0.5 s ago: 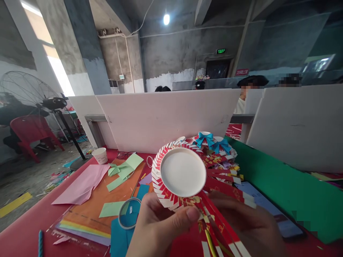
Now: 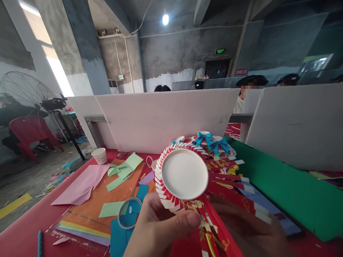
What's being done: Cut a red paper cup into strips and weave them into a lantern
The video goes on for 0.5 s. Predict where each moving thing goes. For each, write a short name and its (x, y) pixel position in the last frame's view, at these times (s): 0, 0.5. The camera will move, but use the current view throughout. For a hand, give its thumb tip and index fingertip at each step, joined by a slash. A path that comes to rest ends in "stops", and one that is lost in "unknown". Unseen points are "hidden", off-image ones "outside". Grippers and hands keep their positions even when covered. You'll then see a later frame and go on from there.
left hand: (209, 211)/(205, 210) (198, 204)/(193, 209)

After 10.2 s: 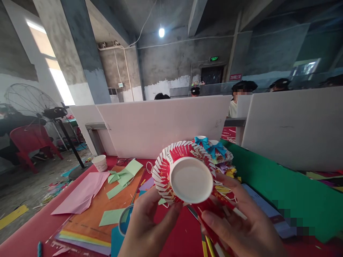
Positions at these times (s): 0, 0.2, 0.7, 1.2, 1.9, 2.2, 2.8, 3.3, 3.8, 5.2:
red paper cup cut into strips: (188, 180) (188, 182) (186, 183) (183, 184) (195, 183) (190, 184) (181, 189) (179, 191) (175, 190) (193, 187)
left hand: (184, 201)/(187, 200) (191, 205)/(194, 208) (190, 199)/(190, 198) (189, 198)/(184, 190) (207, 213)/(204, 201) (202, 208)/(198, 202) (191, 202)/(186, 199) (193, 213)/(181, 202) (189, 204)/(179, 194) (206, 222)/(207, 216)
right hand: (203, 206)/(208, 175) (196, 207)/(206, 175) (196, 207)/(220, 175) (197, 210)/(195, 216) (212, 209)/(220, 209) (210, 210)/(216, 210) (193, 216)/(196, 219) (197, 221)/(193, 224) (196, 221)/(190, 225) (219, 213)/(219, 224)

